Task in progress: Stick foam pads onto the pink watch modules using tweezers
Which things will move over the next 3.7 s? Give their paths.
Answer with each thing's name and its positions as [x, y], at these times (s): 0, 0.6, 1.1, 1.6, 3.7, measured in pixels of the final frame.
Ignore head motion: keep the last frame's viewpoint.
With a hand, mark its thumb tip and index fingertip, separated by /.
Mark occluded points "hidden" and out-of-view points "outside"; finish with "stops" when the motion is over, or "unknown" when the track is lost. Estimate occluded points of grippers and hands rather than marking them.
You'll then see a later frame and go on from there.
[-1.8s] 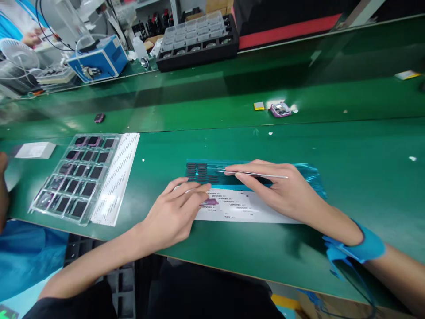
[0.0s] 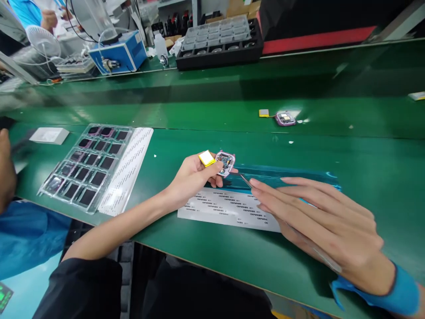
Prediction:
metal tweezers: [287, 222] [282, 232] [286, 231] [288, 231] hidden
pink watch module with yellow battery: [224, 163] [227, 171] [229, 175] [230, 174] hidden
left hand: [226, 162]/[222, 166] [244, 174]/[218, 172] [245, 176]/[219, 176] [236, 176]/[232, 165] [199, 113]/[193, 108]
right hand: [274, 209]/[259, 195] [267, 216]/[249, 204] [268, 212]/[247, 203] [263, 209]/[246, 194] unknown

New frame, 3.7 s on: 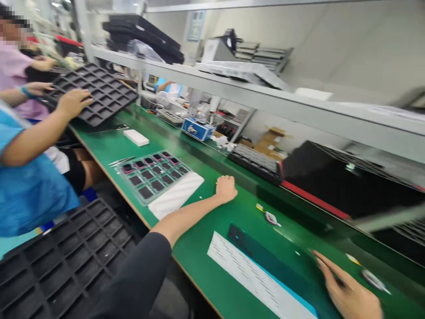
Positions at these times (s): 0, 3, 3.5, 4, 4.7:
pink watch module with yellow battery: [271, 218] hidden [249, 229] [261, 254] [261, 255]

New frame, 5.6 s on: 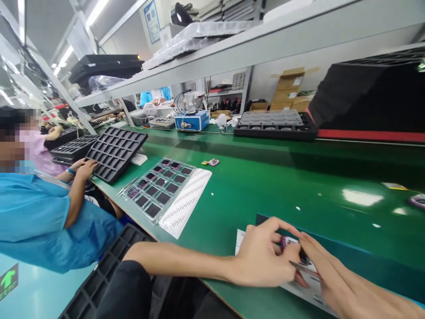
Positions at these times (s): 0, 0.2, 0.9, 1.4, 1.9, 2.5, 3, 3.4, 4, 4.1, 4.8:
metal tweezers: [309, 273] [317, 272] [383, 270] outside [396, 272] [399, 271] [399, 270] [408, 266] [393, 271] [395, 272] [402, 270]
pink watch module with yellow battery: [294, 248] [295, 247] [309, 263] [331, 302] [329, 298] [326, 298] [327, 298] [326, 300] [327, 300] [328, 301] [342, 317]
left hand: [304, 251]/[302, 238] [318, 253]/[299, 239] [331, 274]/[322, 266] [325, 296]/[339, 303] [325, 294]/[339, 296] [321, 294]/[337, 302] [320, 291]/[340, 300] [320, 293]/[339, 300] [322, 294]/[338, 298] [322, 295]/[337, 300] [337, 307]/[359, 311]
right hand: [332, 271]/[306, 244] [333, 271]/[305, 235] unknown

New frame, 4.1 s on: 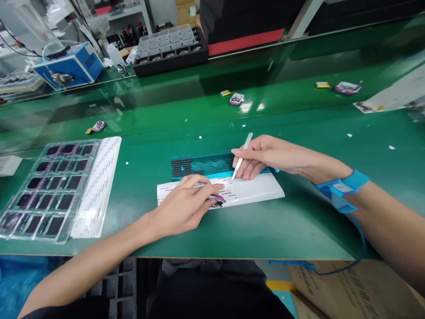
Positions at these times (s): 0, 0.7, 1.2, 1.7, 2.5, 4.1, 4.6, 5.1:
metal tweezers: [242, 158] [244, 154] [257, 132] [247, 157] [242, 155] [229, 167] [224, 172] [218, 178]
pink watch module with yellow battery: [216, 200] [223, 206] [221, 194] [216, 189] [216, 189] [193, 184] [151, 143] [167, 163]
small white foam pad: hidden hidden [221, 159] [210, 189] [210, 188] hidden hidden hidden
left hand: [213, 200]/[221, 195] [219, 202]/[231, 194] [222, 191]/[228, 189] [222, 199]/[225, 179] [222, 199]/[224, 180] [191, 181]/[199, 179] [144, 143]/[161, 147] [173, 157]/[169, 167]
right hand: [227, 158]/[233, 171] [229, 158]/[235, 170] [251, 124]/[237, 149] [230, 152]/[226, 185] [226, 152]/[224, 180] [217, 173]/[200, 173] unknown

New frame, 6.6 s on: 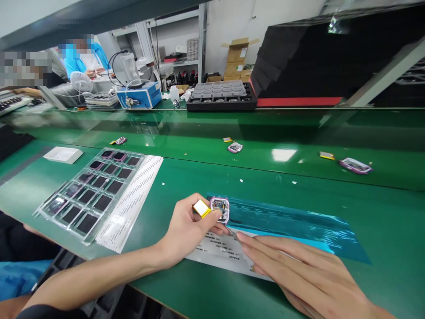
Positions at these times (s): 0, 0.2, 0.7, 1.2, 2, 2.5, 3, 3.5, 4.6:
metal tweezers: [266, 263] [277, 258] [286, 271] [278, 256] [293, 274] [292, 278] [299, 270] [301, 280] [312, 235]
pink watch module with yellow battery: [220, 209] [218, 207] [200, 156] [199, 156] [195, 156] stops
pink watch module with yellow battery: [235, 148] [235, 148] [235, 148] [227, 144] [248, 237] [242, 233] [242, 235] [250, 244] [247, 243]
left hand: [236, 212]/[212, 214] [234, 212]/[212, 211] [200, 160]/[198, 157] [235, 145]/[230, 142] [258, 234]/[253, 228] [247, 234]/[250, 229] [250, 234]/[246, 229] [272, 253]/[260, 239] [263, 249]/[257, 236]
right hand: [272, 264]/[247, 249] [283, 261]/[261, 245] [279, 254]/[253, 243] [278, 253]/[252, 237] [264, 240]/[262, 244] [262, 240]/[255, 239] [270, 238]/[259, 240] [276, 241]/[258, 233] [303, 209]/[288, 201]

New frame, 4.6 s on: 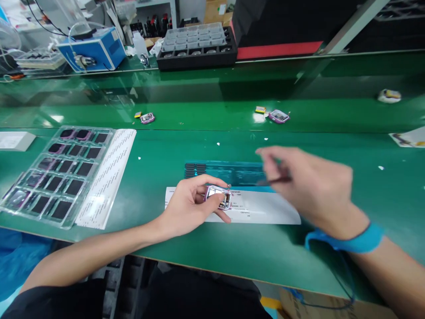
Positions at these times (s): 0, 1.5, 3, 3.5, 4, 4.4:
metal tweezers: [274, 181] [250, 221] [267, 215] [380, 204] [298, 194] [296, 194]
pink watch module with yellow battery: [218, 197] [219, 197] [226, 204] [230, 212] [234, 217] [235, 220]
left hand: [232, 200]/[229, 190] [225, 199]/[226, 191] [234, 206]/[230, 196] [238, 214]/[239, 215] [231, 217]/[239, 220] [230, 217]/[239, 220]
right hand: [269, 160]/[257, 155] [247, 199]/[226, 189] [233, 196]/[229, 200] [383, 156]/[291, 194] [274, 187]/[261, 201] [276, 186]/[265, 202]

